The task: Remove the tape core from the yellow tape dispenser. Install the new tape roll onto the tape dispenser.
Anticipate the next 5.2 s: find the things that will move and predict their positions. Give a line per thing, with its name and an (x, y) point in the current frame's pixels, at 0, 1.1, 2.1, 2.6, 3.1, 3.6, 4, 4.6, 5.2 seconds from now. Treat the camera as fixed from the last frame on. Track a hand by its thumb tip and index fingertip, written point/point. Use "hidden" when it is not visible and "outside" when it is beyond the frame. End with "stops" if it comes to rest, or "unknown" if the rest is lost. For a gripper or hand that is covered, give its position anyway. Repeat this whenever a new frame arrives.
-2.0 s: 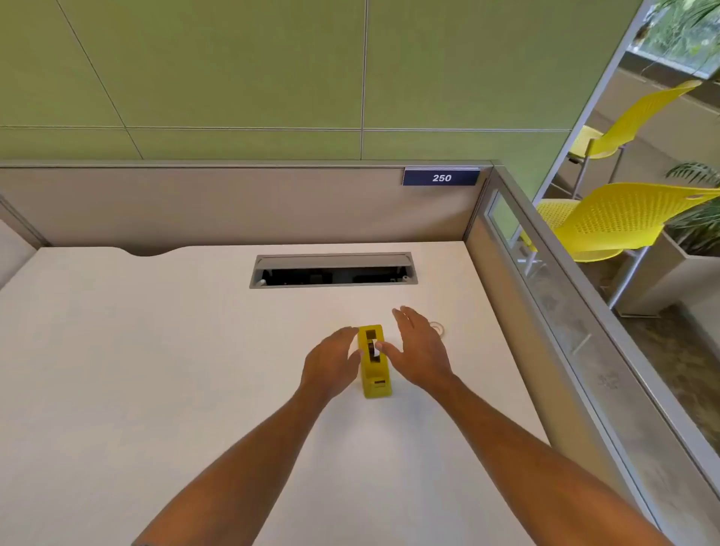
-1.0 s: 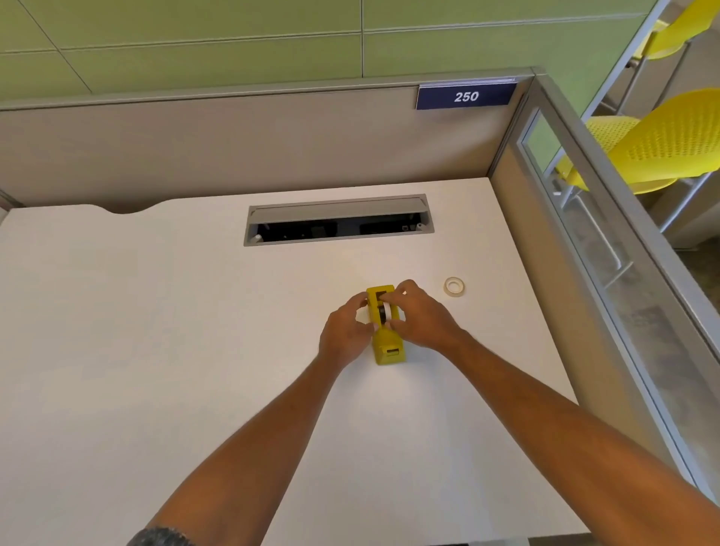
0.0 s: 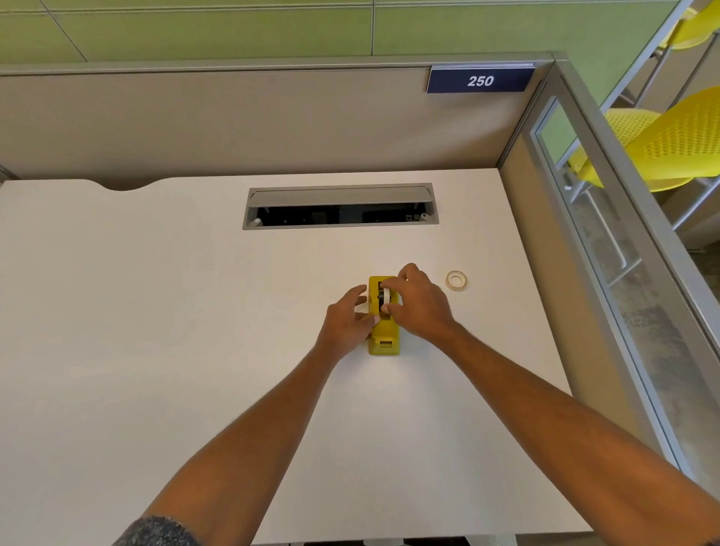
white empty tape core: (387, 297) (373, 288) (349, 293) (299, 317) (281, 325) stops
small black spindle: (382, 299) (379, 289) (362, 294) (315, 301) (342, 298) (402, 299) (477, 307) (509, 313) (487, 298)
left hand: (374, 318)/(366, 288) (364, 290)/(368, 285) (348, 300)/(344, 286) (301, 315)/(294, 299) (283, 334)/(282, 318) (323, 291)/(315, 274) (437, 275)/(437, 257) (463, 291)/(456, 278) (467, 273)/(457, 259)
right hand: (384, 305)/(388, 284) (378, 295)/(373, 274) (372, 295)/(363, 282) (319, 303)/(308, 295) (351, 304)/(339, 289) (403, 313)/(401, 290) (477, 315)/(475, 302) (506, 322)/(508, 311) (488, 308)/(489, 293)

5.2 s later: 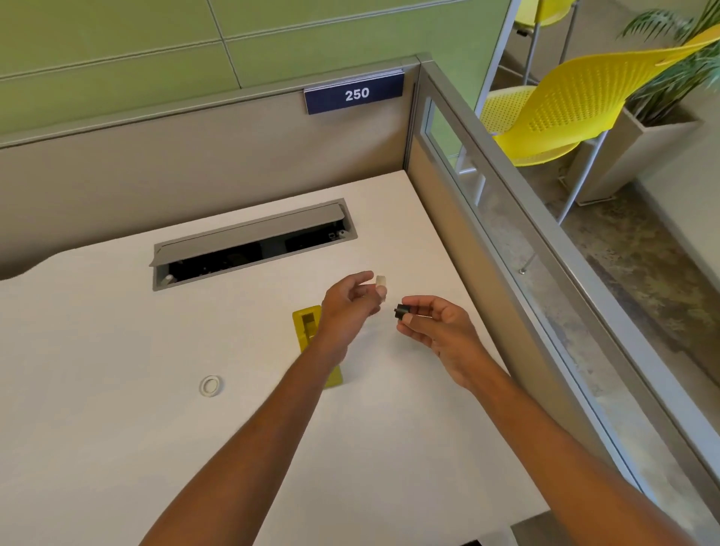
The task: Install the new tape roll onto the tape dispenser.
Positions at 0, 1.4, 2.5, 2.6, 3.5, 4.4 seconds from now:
small black spindle: (402, 311) (316, 338) (309, 333) stops
beige tape roll: (380, 285) (313, 338) (312, 331) stops
left hand: (380, 290)/(371, 276) (311, 350)/(306, 325) (300, 351)/(289, 342) (302, 349)/(290, 340) (308, 337)/(288, 323) (308, 335)/(300, 315)
right hand: (407, 320)/(406, 304) (322, 344)/(319, 327) (308, 350)/(307, 318) (305, 350)/(306, 317) (308, 344)/(308, 316) (316, 341)/(316, 316)

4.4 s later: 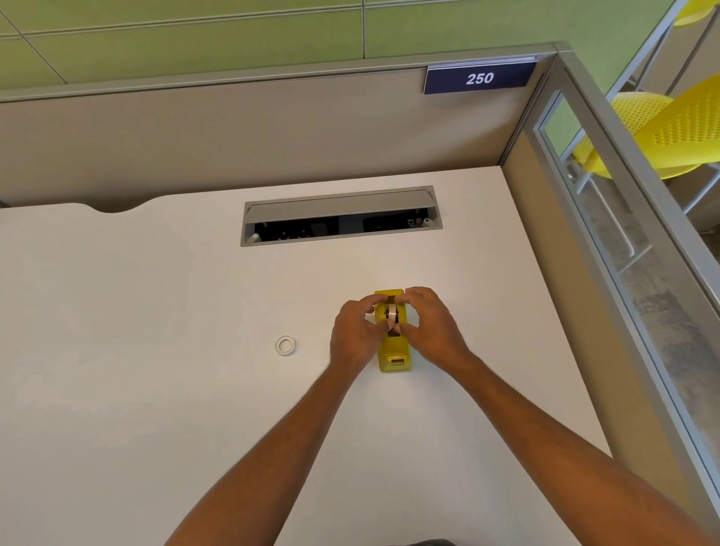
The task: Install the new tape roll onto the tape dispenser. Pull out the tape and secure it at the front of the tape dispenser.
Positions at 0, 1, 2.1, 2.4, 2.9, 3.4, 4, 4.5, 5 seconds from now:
right hand: (396, 325)/(399, 300) (395, 317)/(402, 327) stops

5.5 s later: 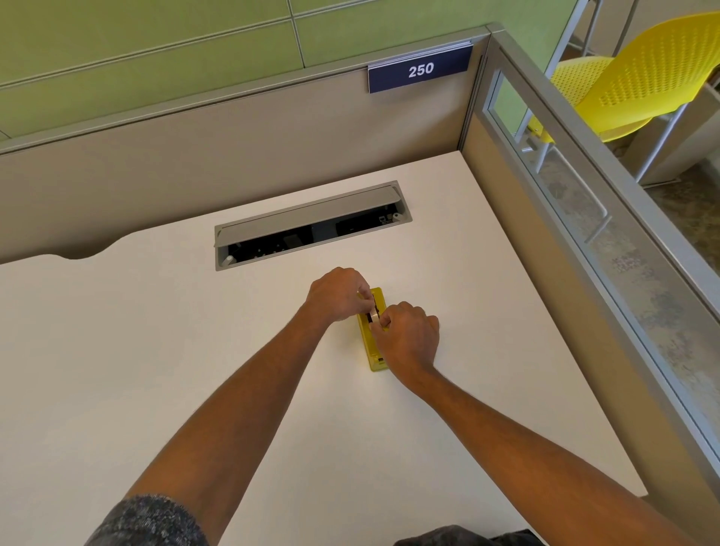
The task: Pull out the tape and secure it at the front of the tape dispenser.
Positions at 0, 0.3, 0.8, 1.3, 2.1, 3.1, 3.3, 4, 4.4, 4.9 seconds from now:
left hand: (374, 304)/(369, 302) (377, 312)/(370, 309) (374, 305)/(366, 301) (375, 308)/(366, 305) (376, 307)/(366, 306) (376, 310)/(367, 307) (376, 309)/(366, 308) (375, 314)/(373, 325) (378, 322)/(374, 324) (366, 327)/(373, 327)

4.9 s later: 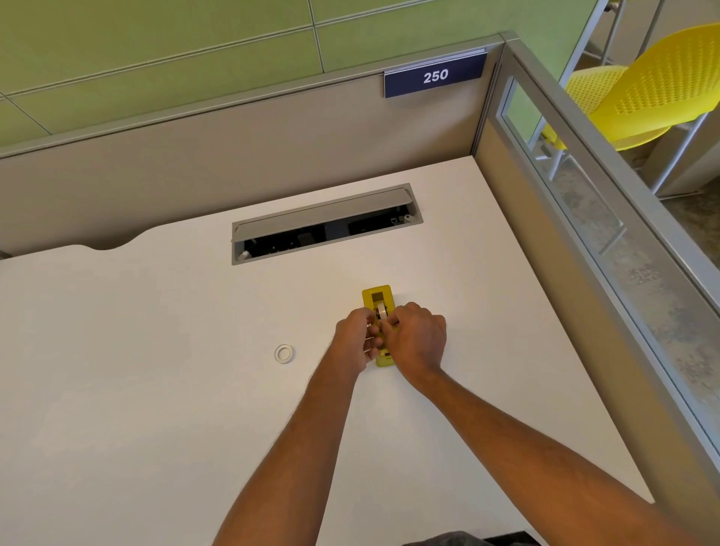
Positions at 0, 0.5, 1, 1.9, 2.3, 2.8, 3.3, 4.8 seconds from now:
small black spindle: hidden hidden hidden (371, 311) (378, 326) (381, 320) (380, 312) (379, 311)
left hand: (374, 322)/(381, 322) (366, 316)/(368, 327) (366, 315)/(369, 323) (356, 300)/(369, 296) (368, 315)/(377, 313) (374, 321)/(379, 313) (379, 322)/(370, 309) (364, 319)/(363, 309)
right hand: (384, 321)/(393, 325) (381, 309)/(390, 317) (381, 308)/(389, 316) (380, 312)/(387, 312) (390, 320)/(388, 316) (385, 325)/(383, 306) (388, 329)/(374, 300) (380, 320)/(376, 294)

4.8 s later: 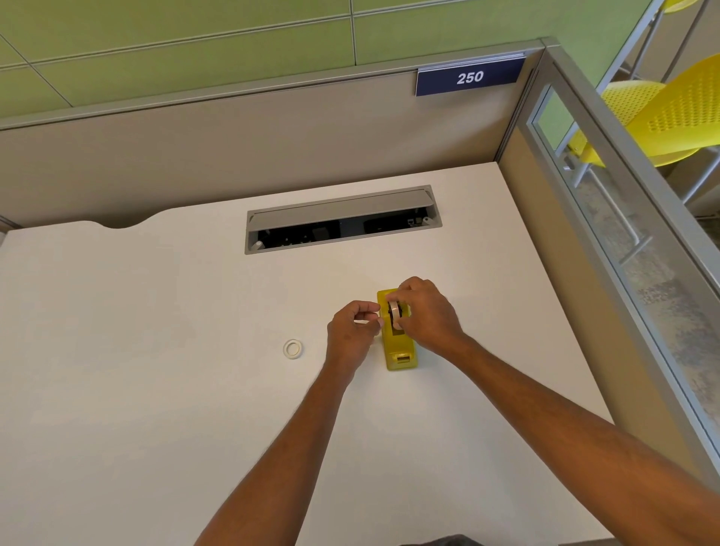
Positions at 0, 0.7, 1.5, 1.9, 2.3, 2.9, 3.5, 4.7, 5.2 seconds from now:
left hand: (378, 321)/(378, 311) (393, 315)/(393, 308) (392, 300)/(384, 309) (393, 308)/(387, 316) (398, 319)/(389, 325) (406, 356)/(399, 339) (393, 364)/(394, 355) (387, 372)/(395, 352) (383, 364)/(395, 351)
right hand: (394, 323)/(391, 297) (394, 327)/(387, 304) (401, 327)/(398, 318) (406, 322)/(407, 327) (405, 329)/(405, 336) (403, 334)/(409, 342) (401, 339)/(409, 348) (408, 368)/(405, 377) (405, 374)/(403, 382)

